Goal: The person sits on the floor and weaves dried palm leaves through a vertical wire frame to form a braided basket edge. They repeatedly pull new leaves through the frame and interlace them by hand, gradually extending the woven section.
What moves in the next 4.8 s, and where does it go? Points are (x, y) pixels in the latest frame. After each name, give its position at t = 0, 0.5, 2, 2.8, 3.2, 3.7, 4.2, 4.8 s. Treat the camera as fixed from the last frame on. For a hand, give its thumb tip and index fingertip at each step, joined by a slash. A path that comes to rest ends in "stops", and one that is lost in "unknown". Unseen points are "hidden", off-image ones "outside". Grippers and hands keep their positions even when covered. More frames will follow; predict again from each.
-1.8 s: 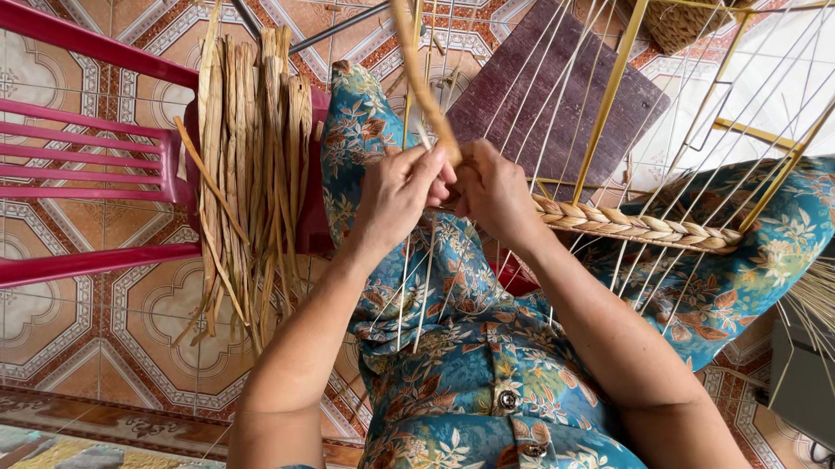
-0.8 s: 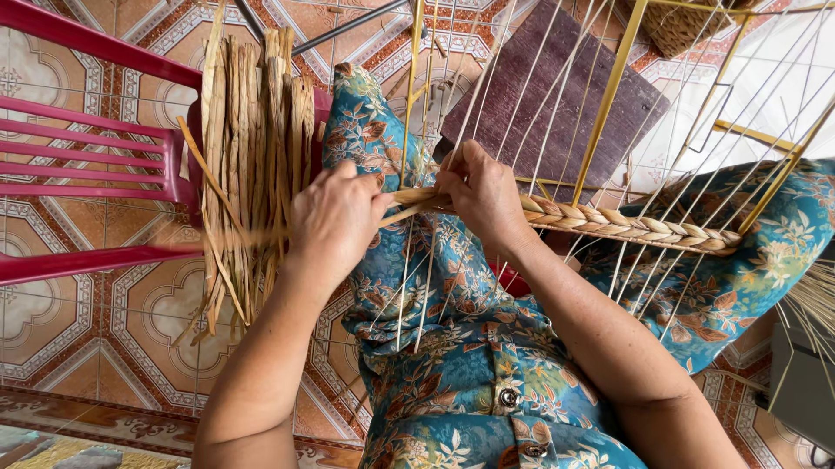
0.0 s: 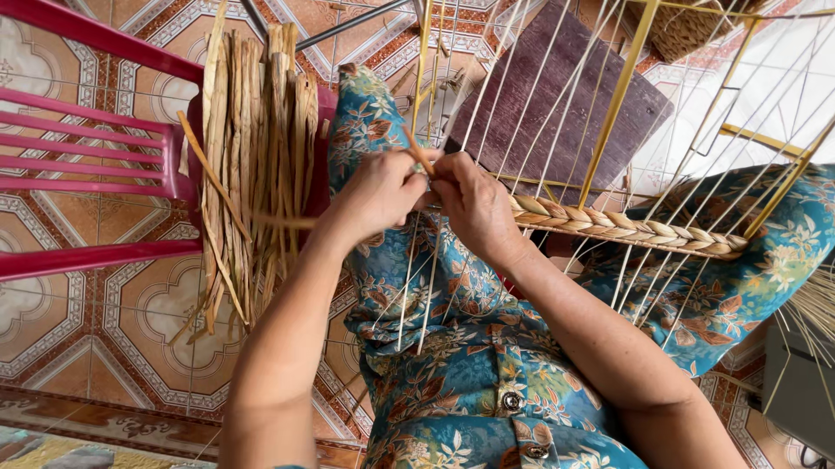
long wide dried palm leaf: (298, 223) (400, 212) (403, 215) (414, 213) (418, 208) (276, 242) (298, 221) (421, 85)
short narrow dried palm leaf: (417, 150) (382, 173) (379, 185) (301, 219) (294, 213) (270, 205) (282, 209) (274, 232)
left hand: (422, 173)/(431, 161) (398, 179)/(387, 165) (380, 234)/(384, 204) (424, 189)/(425, 179) (429, 195)/(416, 183) (388, 198)/(394, 183) (394, 182)/(393, 190) (418, 199)/(407, 178)
right hand: (440, 180)/(444, 171) (428, 181)/(420, 174) (448, 211)/(445, 208) (453, 204)/(453, 200) (443, 177)/(447, 175) (431, 173)/(434, 166) (416, 189)/(419, 188) (434, 163)/(443, 146)

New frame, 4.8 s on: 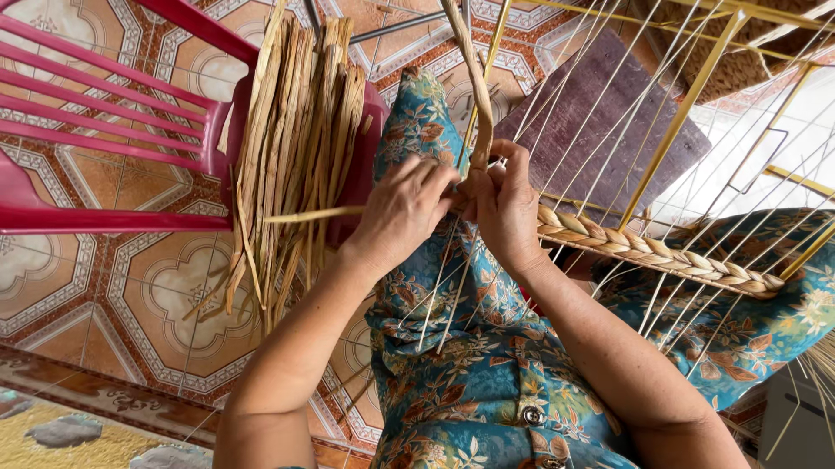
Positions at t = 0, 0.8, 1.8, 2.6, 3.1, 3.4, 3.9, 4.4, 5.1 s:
yellow wire basket frame with white strings and braided edge: (668, 137) (669, 134) (662, 128) (653, 129) (648, 127) (649, 128) (646, 127) (646, 131) (648, 142)
long wide dried palm leaf: (478, 89) (427, 148) (326, 144) (322, 151) (433, 235) (338, 178) (335, 175) (322, 152) (344, 116)
short narrow dried palm leaf: (320, 214) (465, 99) (465, 99) (465, 99) (465, 99) (465, 99) (465, 99) (463, 119) (513, 250)
left hand: (459, 200)/(451, 178) (390, 177)/(398, 173) (428, 264)/(431, 244) (431, 179)/(430, 181) (435, 169)/(430, 164) (441, 191)/(448, 171) (452, 192)/(451, 168) (447, 179)/(453, 179) (458, 181)/(458, 195)
right hand: (476, 167)/(488, 151) (475, 150)/(469, 137) (421, 167)/(445, 172) (419, 181)/(424, 173) (451, 202)/(448, 188) (482, 173)/(483, 138) (475, 174)/(475, 141) (459, 179)/(459, 178) (512, 213)/(506, 205)

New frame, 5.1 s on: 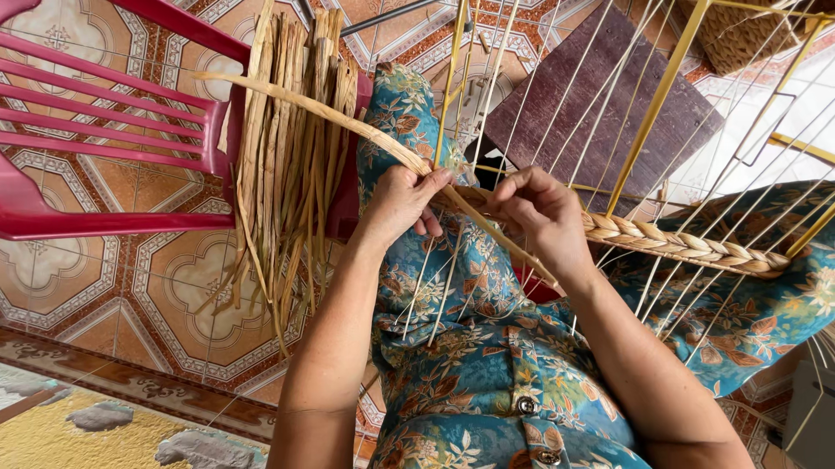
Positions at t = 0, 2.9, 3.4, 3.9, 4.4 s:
yellow wire basket frame with white strings and braided edge: (648, 120) outside stops
long wide dried palm leaf: (326, 113) (386, 154) stops
short narrow dried palm leaf: (502, 240) (667, 192) stops
thin pale fiber strand: hidden hidden outside (793, 317) (652, 282)
right hand: (498, 203)/(491, 195) outside outside outside (677, 364)/(672, 329)

